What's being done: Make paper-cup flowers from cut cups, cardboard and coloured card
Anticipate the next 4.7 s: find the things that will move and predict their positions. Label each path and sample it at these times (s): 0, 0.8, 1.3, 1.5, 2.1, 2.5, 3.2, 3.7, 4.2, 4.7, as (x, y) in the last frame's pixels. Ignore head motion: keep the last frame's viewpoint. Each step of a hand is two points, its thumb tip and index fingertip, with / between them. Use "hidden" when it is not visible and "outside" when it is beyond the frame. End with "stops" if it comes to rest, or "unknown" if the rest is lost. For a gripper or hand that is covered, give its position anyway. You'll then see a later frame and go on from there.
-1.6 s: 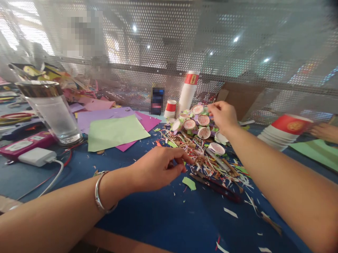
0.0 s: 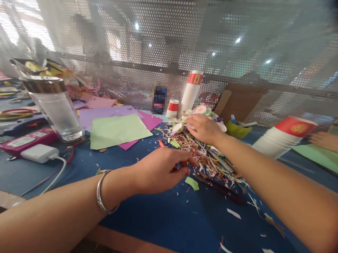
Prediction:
orange pen-shaped tool: (161, 143) (161, 145) hidden hidden hidden (176, 158) hidden hidden (168, 154) (167, 154)
paper-cup flower: (221, 126) (215, 114) (224, 127) (220, 122) (219, 127) (219, 122) stops
paper-cup flower: (219, 149) (219, 149) (219, 149) (219, 149) (219, 149) (220, 149) (216, 136) (219, 138) stops
paper-cup flower: (178, 128) (183, 121) stops
left hand: (186, 171)/(196, 169) (185, 174)/(198, 172) (175, 161)/(193, 155) (178, 163)/(190, 159) (182, 165)/(191, 162) (184, 166)/(191, 164) (183, 167)/(190, 166) (181, 159)/(183, 162) (167, 150)/(170, 150) (165, 152)/(170, 153)
right hand: (190, 127)/(184, 125) (218, 117)/(218, 116) (226, 116)/(230, 112) (222, 118)/(222, 116) (218, 125)/(216, 124) (215, 147)/(213, 146) (216, 130)/(215, 132) (216, 142)/(215, 144) (195, 183)/(198, 185) (203, 170)/(204, 175)

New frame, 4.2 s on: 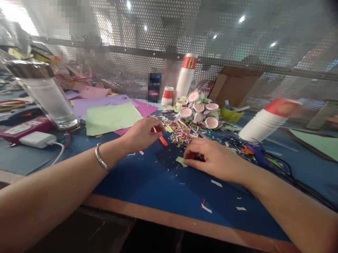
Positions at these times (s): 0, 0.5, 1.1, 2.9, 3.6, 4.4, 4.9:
short stack of red and white paper cups: (190, 63) (190, 63) (190, 63) (190, 63) (189, 62) (189, 60) (191, 57)
orange pen-shaped tool: (161, 138) (161, 138) (147, 142) (146, 138) stops
white charging cable: (60, 155) (60, 155) (60, 155) (37, 209) (97, 150) (99, 144) (102, 143)
left hand: (159, 133)/(162, 133) (157, 136)/(163, 137) (148, 123)/(155, 127) (153, 116)/(151, 111) (189, 69)/(181, 56) (191, 71)/(186, 58) (193, 69)/(187, 54)
right hand: (184, 160)/(187, 162) (191, 149)/(193, 153) (201, 139)/(201, 144) (215, 130)/(216, 134) (210, 130)/(210, 136) stops

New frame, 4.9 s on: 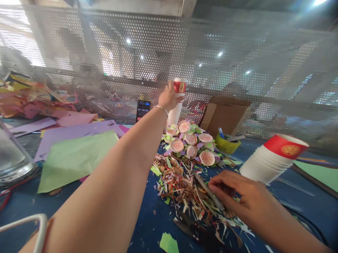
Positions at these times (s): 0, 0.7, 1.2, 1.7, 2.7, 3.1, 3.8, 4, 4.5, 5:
red and white paper cup: hidden hidden hidden hidden hidden (160, 204) (154, 105) (159, 105) (159, 114) (154, 124)
short stack of red and white paper cups: (180, 89) (180, 85) (176, 71) (182, 84) (210, 224) (224, 204) (213, 203) (204, 198) (209, 200) (209, 246)
white charging cable: (43, 220) (38, 221) (19, 229) outside hidden hidden outside outside outside hidden
left hand: (182, 99)/(176, 85) (181, 95)/(175, 78) (181, 81)/(170, 63) (188, 91)/(174, 82) (206, 245)/(200, 168) (154, 227)/(165, 180) (158, 115)/(150, 102) (162, 112)/(155, 101) (166, 122)/(165, 115) (197, 248)/(184, 192)
right hand: (209, 184)/(210, 192) (208, 185)/(208, 193) (208, 186)/(208, 194) (210, 184)/(209, 189) (209, 205)/(204, 173) (234, 193)/(218, 173) (217, 197)/(213, 176) (210, 203)/(208, 176) (211, 202)/(209, 175) (214, 206)/(204, 186)

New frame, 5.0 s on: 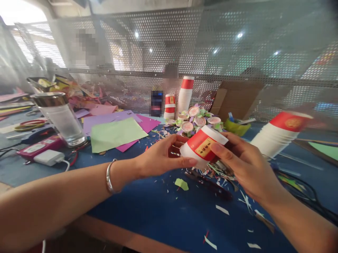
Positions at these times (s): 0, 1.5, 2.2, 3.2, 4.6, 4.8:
red and white paper cup: hidden (199, 141) (184, 149) (180, 165) (196, 135) (198, 135)
short stack of red and white paper cups: (203, 146) (161, 141) (165, 140) (167, 139) hidden hidden
dark craft knife: (211, 188) (211, 188) hidden hidden (214, 165) (214, 165)
left hand: (200, 163)/(192, 146) (158, 148)/(172, 127) (182, 144)/(187, 143) (184, 156)/(177, 152) (200, 152)/(181, 135) (204, 151)/(184, 135)
right hand: (211, 143)/(206, 139) (205, 145)/(205, 137) (188, 171)/(191, 145) (203, 152)/(205, 146) (209, 160)/(206, 165) (206, 159)/(203, 169)

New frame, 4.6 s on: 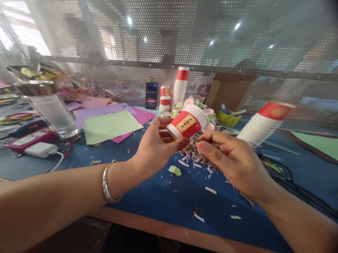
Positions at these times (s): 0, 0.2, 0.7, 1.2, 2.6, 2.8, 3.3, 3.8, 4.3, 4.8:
dark craft knife: (203, 149) (203, 149) (197, 146) (197, 147) (202, 150) (200, 152) (201, 151) (200, 150) (199, 153) (198, 153)
left hand: (191, 139)/(174, 124) (194, 137)/(176, 124) (186, 134)/(174, 117) (187, 136)/(176, 118) (194, 144)/(182, 126) (194, 144)/(182, 127) (187, 131)/(182, 125) (188, 131)/(179, 129) (189, 132)/(183, 131) (192, 138)/(183, 128)
right hand: (197, 143)/(196, 149) (195, 143)/(193, 154) (197, 142)/(198, 157) (195, 138)/(205, 158) (195, 135)/(195, 153) (193, 136)/(193, 153) (194, 136)/(196, 153) (195, 136)/(195, 153) (193, 138)/(193, 152) (194, 139)/(197, 155)

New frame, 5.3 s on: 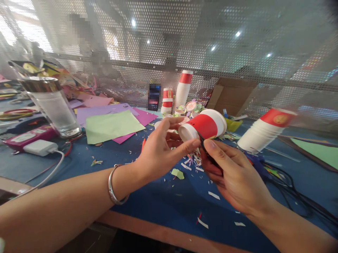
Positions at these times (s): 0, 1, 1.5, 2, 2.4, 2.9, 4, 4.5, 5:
left hand: (199, 140)/(187, 123) (201, 145)/(186, 134) (201, 149)/(186, 128) (200, 149)/(186, 134) (196, 153)/(189, 134) (197, 142)/(182, 137) (198, 147)/(186, 134) (201, 147)/(187, 130) (201, 149)/(191, 136)
right hand: (203, 141)/(204, 160) (200, 146)/(200, 162) (203, 145)/(206, 166) (204, 149)/(207, 168) (203, 150)/(207, 170) (202, 149)/(204, 167) (203, 149)/(206, 170) (203, 147)/(205, 165) (203, 152)/(205, 170)

